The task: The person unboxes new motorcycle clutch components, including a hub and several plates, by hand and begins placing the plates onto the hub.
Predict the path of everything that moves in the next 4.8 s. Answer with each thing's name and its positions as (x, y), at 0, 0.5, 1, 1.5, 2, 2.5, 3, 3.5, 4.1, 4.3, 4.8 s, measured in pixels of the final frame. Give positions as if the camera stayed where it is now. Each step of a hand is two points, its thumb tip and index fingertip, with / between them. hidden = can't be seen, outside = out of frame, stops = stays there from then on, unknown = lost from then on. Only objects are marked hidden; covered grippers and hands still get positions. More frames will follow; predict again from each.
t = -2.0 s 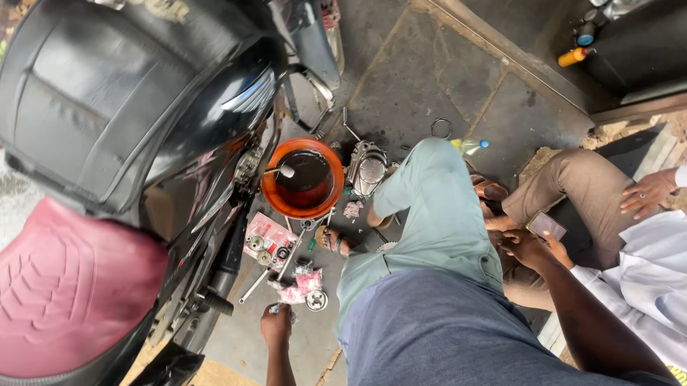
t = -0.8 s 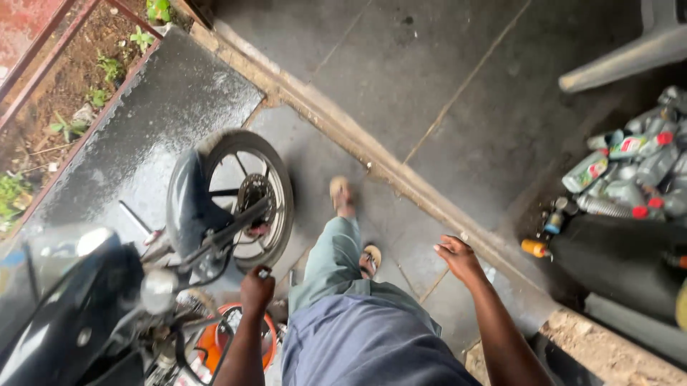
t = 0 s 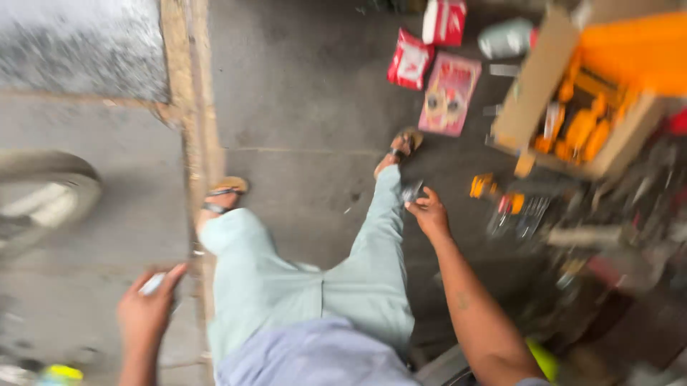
red and white cardboard parts box: (444, 21) (444, 21) (442, 40) (392, 159) (242, 287) (24, 367) outside outside outside outside outside
small crumpled rag: (152, 283) hidden hidden hidden outside outside outside outside outside outside outside
left hand: (182, 267)/(167, 281) (335, 160)/(323, 167) (344, 175)/(330, 175) (362, 337)/(348, 340) outside outside outside outside outside outside outside
right hand: (405, 202)/(424, 187) (444, 36)/(472, 13) (438, 58)/(462, 18) (395, 182)/(375, 125) (264, 310)/(201, 260) outside outside outside outside outside outside

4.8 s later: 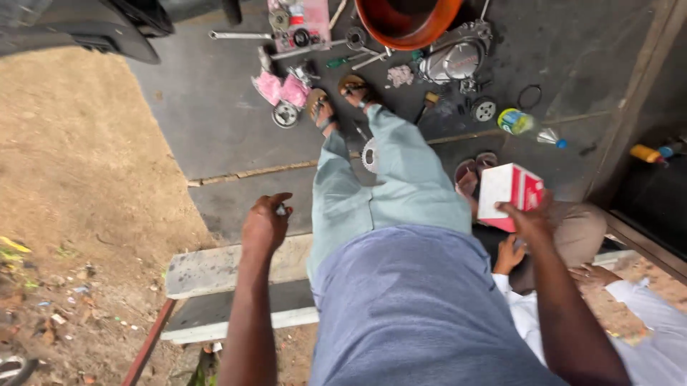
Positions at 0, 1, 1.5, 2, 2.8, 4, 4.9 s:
red and white cardboard parts box: (510, 195) (460, 110) (458, 91) (454, 64) (360, 69) (356, 80) (360, 83)
small crumpled rag: (281, 210) hidden hidden (382, 58) hidden hidden hidden
left hand: (293, 205)/(293, 190) (372, 58)/(376, 48) (377, 42)/(374, 33) (392, 46)/(391, 36) (351, 83)/(350, 53) (336, 67)/(337, 59) (356, 86)/(360, 75)
right hand: (498, 209)/(553, 189) (477, 118)/(514, 99) (505, 103)/(542, 97) (441, 76)/(478, 39) (372, 77)/(366, 52) (370, 80)/(368, 73) (371, 73)/(369, 69)

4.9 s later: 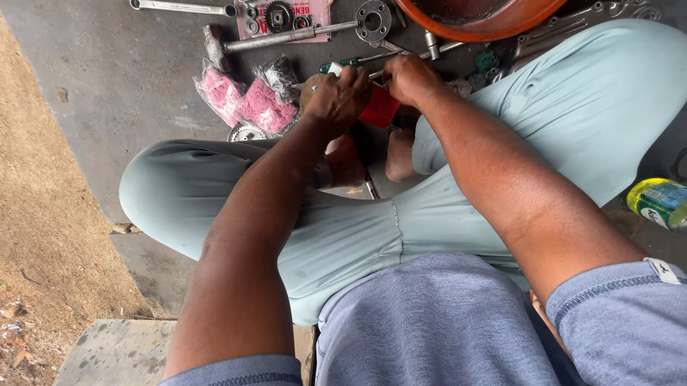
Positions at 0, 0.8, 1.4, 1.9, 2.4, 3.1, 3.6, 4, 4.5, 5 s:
red and white cardboard parts box: (367, 101) (369, 99) (370, 102) (366, 99) (358, 70) (341, 70) (359, 67) (362, 80) (368, 42) (350, 51)
orange plastic basin: (478, 11) (478, 11) (478, 11) (478, 11) (478, 11) outside outside outside outside outside
left hand: (354, 105)/(364, 84) (354, 106)/(368, 77) (358, 101)/(375, 71) (349, 98)/(355, 72) (340, 90)/(341, 85) (343, 86)/(347, 86) (347, 91)/(345, 87) (352, 119)/(347, 107) (352, 75)/(357, 72) (356, 86)/(331, 81)
right hand: (390, 85)/(387, 79) (390, 87)/(386, 69) (382, 102)/(389, 79) (369, 100)/(370, 65) unknown

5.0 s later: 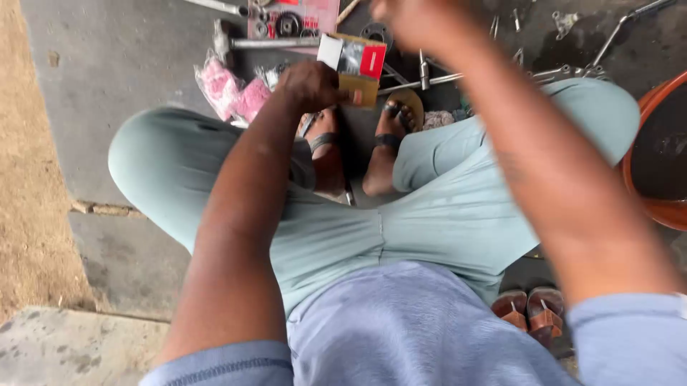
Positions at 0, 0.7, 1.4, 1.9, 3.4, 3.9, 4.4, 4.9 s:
red and white cardboard parts box: (353, 66) (351, 73) (361, 82) (368, 84) (362, 83) (363, 91) (368, 89) (444, 0)
small crumpled rag: hidden (332, 86) (335, 85) (343, 87) (323, 66) (313, 44) (314, 42) (322, 56)
clear bag of clutch friction plates: hidden (344, 47) (344, 47) (344, 47) outside outside outside outside
left hand: (353, 99)/(331, 91) (331, 57)/(324, 68) (332, 56)/(331, 61) (341, 62)/(340, 67) (298, 17)/(316, 19) (287, 11)/(292, 14) (285, 9)/outside outside
right hand: (375, 24)/(367, 13) (367, 59)/(350, 44) (375, 62)/(378, 58) (379, 82)/(386, 44) (371, 74)/(374, 61) (366, 80)/(364, 58) (371, 85)/(371, 65) outside

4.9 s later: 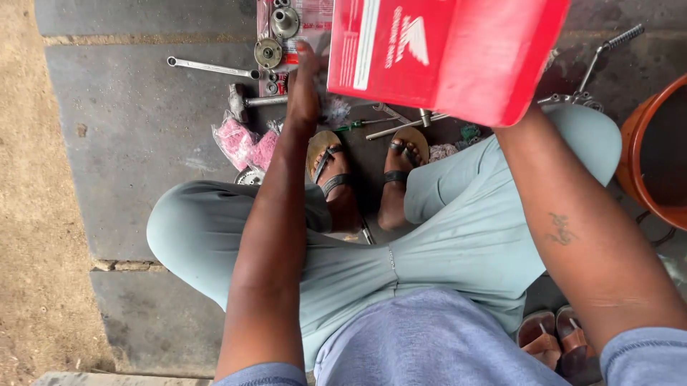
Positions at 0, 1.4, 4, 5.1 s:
red and white cardboard parts box: (440, 56) (295, 142) (427, 111) (427, 111)
small crumpled rag: (334, 109) hidden (354, 282) (511, 261)
clear bag of clutch friction plates: (306, 21) (400, 110) (370, 206) hidden
bluish bag of steel clutch plates: hidden (550, 56) (556, 166) (619, 242)
clutch hub in clear plastic bag: hidden (578, 47) (591, 156) (576, 236)
metal clutch pressure plate with posts: hidden (625, 44) (640, 161) hidden
left hand: (301, 54)/(328, 56) (175, 113)/(246, 79) (329, 235)/(331, 205) (540, 225)/(538, 206)
right hand: (429, 52)/(438, 32) (649, 61)/(612, 38) outside (597, 267)/(659, 258)

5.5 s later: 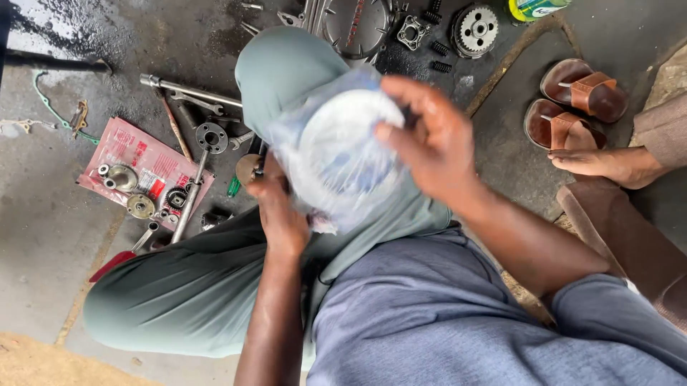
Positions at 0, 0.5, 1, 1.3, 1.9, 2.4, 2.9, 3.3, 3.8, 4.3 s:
small crumpled rag: (322, 223) (333, 200) (307, 212) (287, 222) (250, 236) (199, 254) (200, 227) (289, 273) (278, 285) (292, 282)
bluish bag of steel clutch plates: (346, 145) (426, 64) (395, 207) stops
clutch hub in clear plastic bag: (317, 155) (343, 131) (319, 148) (288, 156) (285, 206) (285, 282) (268, 275) (224, 214) (242, 222) (242, 216)
metal clutch pressure plate with posts: hidden hidden (294, 159) (265, 168) (271, 170) (275, 256) (284, 241) (257, 209) (275, 209) (436, 193)
left hand: (280, 179)/(281, 142) (322, 160)/(307, 138) (263, 159)/(291, 134) (231, 171)/(259, 143) (207, 230)/(232, 192) (262, 331)/(247, 289) (172, 294)/(194, 266) (254, 242)/(243, 179) (266, 250)/(229, 181) (218, 251)/(245, 196)
right hand: (381, 132)/(388, 85) (476, 43)/(461, 13) (408, 193)/(400, 172) (425, 160)/(440, 136) (323, 231)/(316, 139) (321, 275)/(275, 230) (300, 280)/(254, 211) (258, 265)/(233, 165) (303, 272)/(243, 168) (465, 264)/(402, 146)

